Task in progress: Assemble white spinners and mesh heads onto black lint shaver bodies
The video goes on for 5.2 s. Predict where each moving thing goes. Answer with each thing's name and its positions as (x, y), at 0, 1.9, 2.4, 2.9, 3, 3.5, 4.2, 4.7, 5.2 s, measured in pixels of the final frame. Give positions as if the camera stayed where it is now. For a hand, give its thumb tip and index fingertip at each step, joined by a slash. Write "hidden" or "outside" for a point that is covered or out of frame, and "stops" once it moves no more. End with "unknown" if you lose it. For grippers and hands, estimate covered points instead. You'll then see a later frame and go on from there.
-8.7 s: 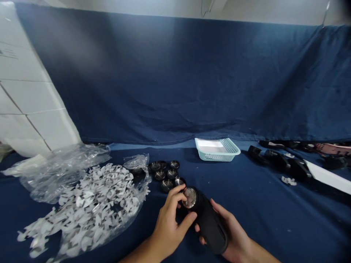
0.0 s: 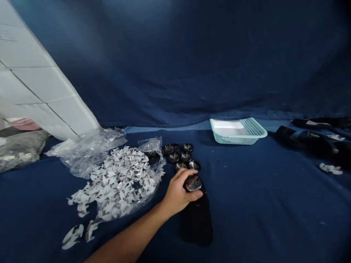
black lint shaver with mesh head: (199, 212) (198, 213) (198, 212) (202, 211) (203, 214) (206, 221) (199, 206) (197, 201) (197, 200)
left hand: (205, 193)/(200, 173) (203, 190)/(200, 174) (203, 189)/(200, 174) (207, 198)/(201, 178) (208, 201)/(200, 179) (209, 208)/(203, 182) (202, 191)/(198, 171) (199, 186)/(195, 169) (199, 185)/(196, 168)

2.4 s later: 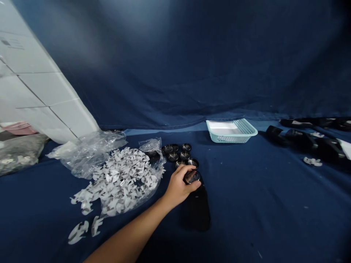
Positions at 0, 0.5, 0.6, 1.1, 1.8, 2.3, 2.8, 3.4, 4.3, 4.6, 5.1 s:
black lint shaver with mesh head: (197, 202) (201, 202) (202, 205) (205, 210) (198, 197) (196, 193) (197, 193) (196, 192) (199, 192) (200, 190) (197, 189)
left hand: (201, 182)/(198, 169) (205, 190)/(200, 172) (206, 193)/(199, 173) (207, 199)/(201, 175) (200, 183)/(196, 166) (198, 180)/(194, 165) (198, 179)/(194, 164) (197, 179)/(194, 163) (196, 181)/(194, 163) (196, 180)/(194, 162) (196, 178)/(194, 161)

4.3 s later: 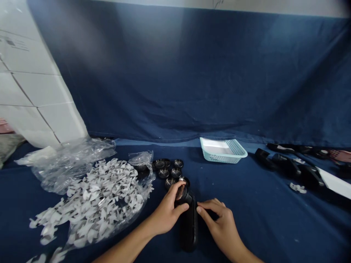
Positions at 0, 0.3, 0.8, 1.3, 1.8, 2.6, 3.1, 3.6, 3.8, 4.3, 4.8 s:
black lint shaver with mesh head: (189, 218) (191, 216) (187, 214) (188, 214) (190, 212) (196, 216) (199, 220) (199, 221) (202, 226) (206, 230) (205, 226)
left hand: (187, 205)/(186, 183) (187, 203)/(187, 182) (187, 201)/(186, 181) (189, 201)/(188, 180) (190, 199)/(185, 179) (191, 204)/(184, 189) (193, 209)/(185, 191) (194, 209)/(186, 189) (197, 216)/(187, 188) (201, 223)/(190, 192) (199, 218)/(189, 189)
right hand: (198, 208)/(195, 207) (199, 205)/(195, 203) (198, 207)/(196, 208) (199, 207)/(199, 209) (200, 202)/(197, 188) (202, 205)/(187, 206) (203, 204)/(191, 204) (203, 202)/(191, 200) (201, 199)/(188, 216) (204, 201)/(198, 224) (204, 200)/(194, 215)

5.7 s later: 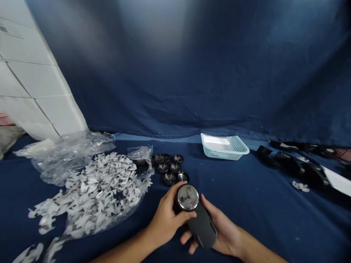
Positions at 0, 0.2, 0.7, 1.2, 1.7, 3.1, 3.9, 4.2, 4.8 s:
black lint shaver with mesh head: (199, 217) (198, 209) (197, 217) (193, 202) (198, 205) (171, 202) (181, 213) (184, 218) (199, 214)
left hand: (195, 211)/(186, 184) (193, 207)/(189, 183) (188, 227)/(193, 196) (191, 199)/(194, 200) (186, 201)/(199, 204) (172, 200)/(178, 179) (182, 189)/(196, 212) (184, 191)/(201, 224) (184, 197)/(207, 234)
right hand: (200, 194)/(181, 219) (200, 193)/(183, 209) (198, 198)/(181, 215) (202, 205)/(191, 190) (195, 220)/(202, 195) (196, 230)/(188, 229) (194, 230)/(188, 231) (200, 208)/(204, 200) (203, 201)/(210, 189)

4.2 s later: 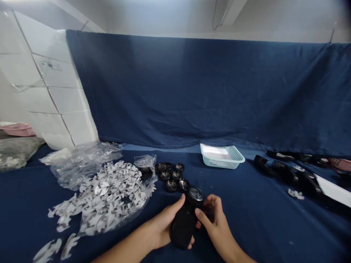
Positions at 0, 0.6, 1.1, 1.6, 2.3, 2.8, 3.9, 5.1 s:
black lint shaver with mesh head: (185, 218) (198, 215) (199, 202) (198, 199) (200, 199) (199, 200) (192, 196) (194, 196)
left hand: (185, 193)/(200, 223) (185, 199)/(205, 232) (183, 194)/(201, 212) (192, 208)/(195, 201) (201, 224)/(192, 193) (196, 222)/(192, 192) (191, 209)/(191, 189) (190, 212)/(193, 190)
right hand: (199, 209)/(203, 202) (202, 203)/(209, 193) (204, 200)/(210, 183) (203, 197)/(202, 192) (204, 198)/(205, 189) (202, 203)/(201, 199) (201, 202)/(201, 187) (202, 208)/(201, 191)

